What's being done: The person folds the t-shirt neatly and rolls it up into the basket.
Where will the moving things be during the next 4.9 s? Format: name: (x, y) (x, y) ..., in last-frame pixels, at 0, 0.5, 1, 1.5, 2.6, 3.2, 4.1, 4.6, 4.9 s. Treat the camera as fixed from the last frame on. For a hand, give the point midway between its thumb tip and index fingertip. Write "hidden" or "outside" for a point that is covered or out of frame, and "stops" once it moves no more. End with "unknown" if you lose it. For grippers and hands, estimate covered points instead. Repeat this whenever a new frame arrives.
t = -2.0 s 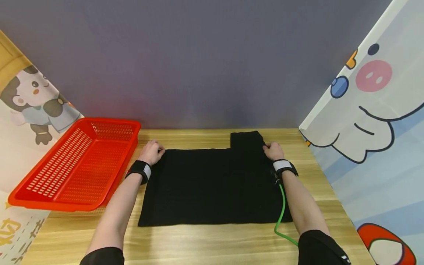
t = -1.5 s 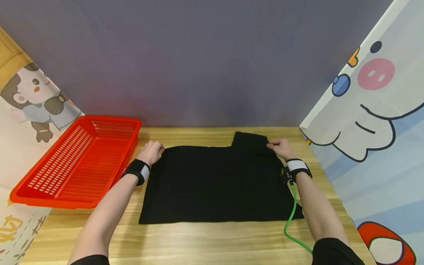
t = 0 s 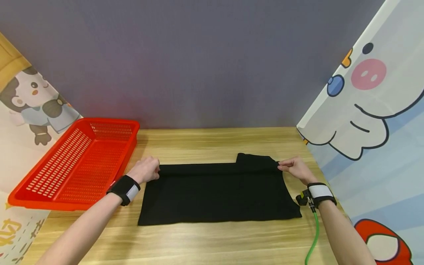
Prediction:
left hand: (157, 176) (158, 174) (174, 168) (170, 168) (170, 167) (181, 170) (184, 183) (182, 180) (183, 178)
right hand: (281, 167) (280, 167) (272, 159) (267, 158) (275, 193) (265, 179) (259, 182) (257, 178) (256, 174)

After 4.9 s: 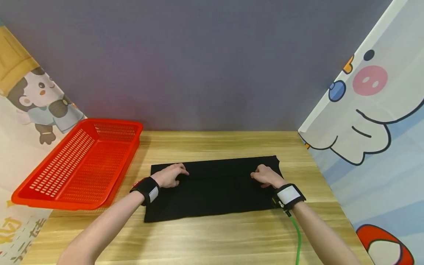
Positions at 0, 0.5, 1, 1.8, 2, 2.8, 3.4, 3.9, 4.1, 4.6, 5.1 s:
left hand: (184, 179) (184, 177) (183, 180) (186, 183) (190, 183) (194, 188) (196, 191) (198, 195) (200, 196) (204, 199) (206, 200)
right hand: (257, 177) (254, 174) (249, 169) (244, 165) (242, 166) (236, 161) (230, 157) (226, 154) (224, 154) (219, 154) (218, 154)

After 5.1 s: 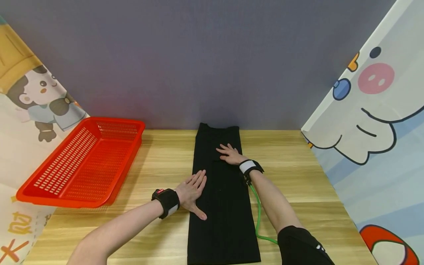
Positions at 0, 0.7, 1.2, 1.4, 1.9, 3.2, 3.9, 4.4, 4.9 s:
left hand: (208, 199) (204, 226) (203, 252) (206, 255) (205, 247) (210, 243) (209, 240) (214, 236) (209, 233)
right hand: (220, 153) (233, 184) (244, 227) (247, 236) (247, 240) (244, 249) (242, 236) (239, 231) (237, 236)

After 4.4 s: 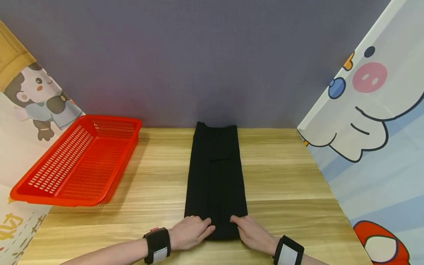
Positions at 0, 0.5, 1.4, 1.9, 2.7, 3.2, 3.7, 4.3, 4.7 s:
left hand: (211, 233) (206, 230) (209, 241) (209, 234) (204, 227) (203, 229) (208, 228) stops
right hand: (236, 228) (234, 233) (230, 239) (237, 239) (237, 232) (230, 228) (229, 227) (229, 224) (227, 231)

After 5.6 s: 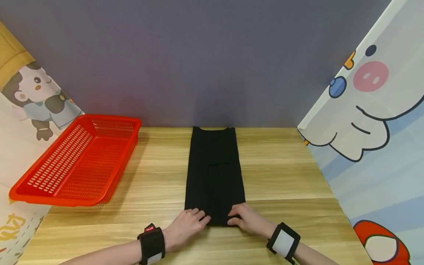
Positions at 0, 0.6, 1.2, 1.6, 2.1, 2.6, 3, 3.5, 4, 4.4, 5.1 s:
black t-shirt: (215, 178) (215, 176) (215, 176) (215, 176) (215, 174) (215, 173) (215, 172) (215, 171) stops
left hand: (208, 225) (210, 216) (210, 220) (211, 215) (211, 212) (210, 216) (209, 208) (209, 203) (210, 208) (208, 206) (208, 202)
right hand: (229, 224) (229, 221) (228, 218) (228, 216) (229, 215) (228, 212) (229, 210) (230, 209) (229, 204) stops

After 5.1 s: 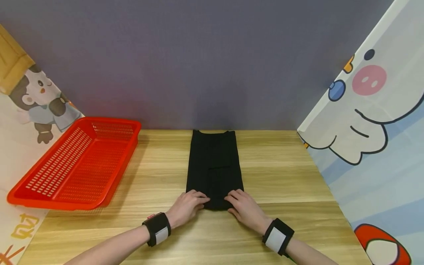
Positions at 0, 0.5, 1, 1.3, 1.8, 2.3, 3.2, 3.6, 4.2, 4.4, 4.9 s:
left hand: (208, 205) (208, 206) (205, 202) (206, 200) (208, 201) (205, 194) (208, 198) (207, 196) (205, 201) (205, 199) (206, 197)
right hand: (228, 206) (228, 203) (228, 201) (228, 202) (228, 200) (226, 196) (225, 195) stops

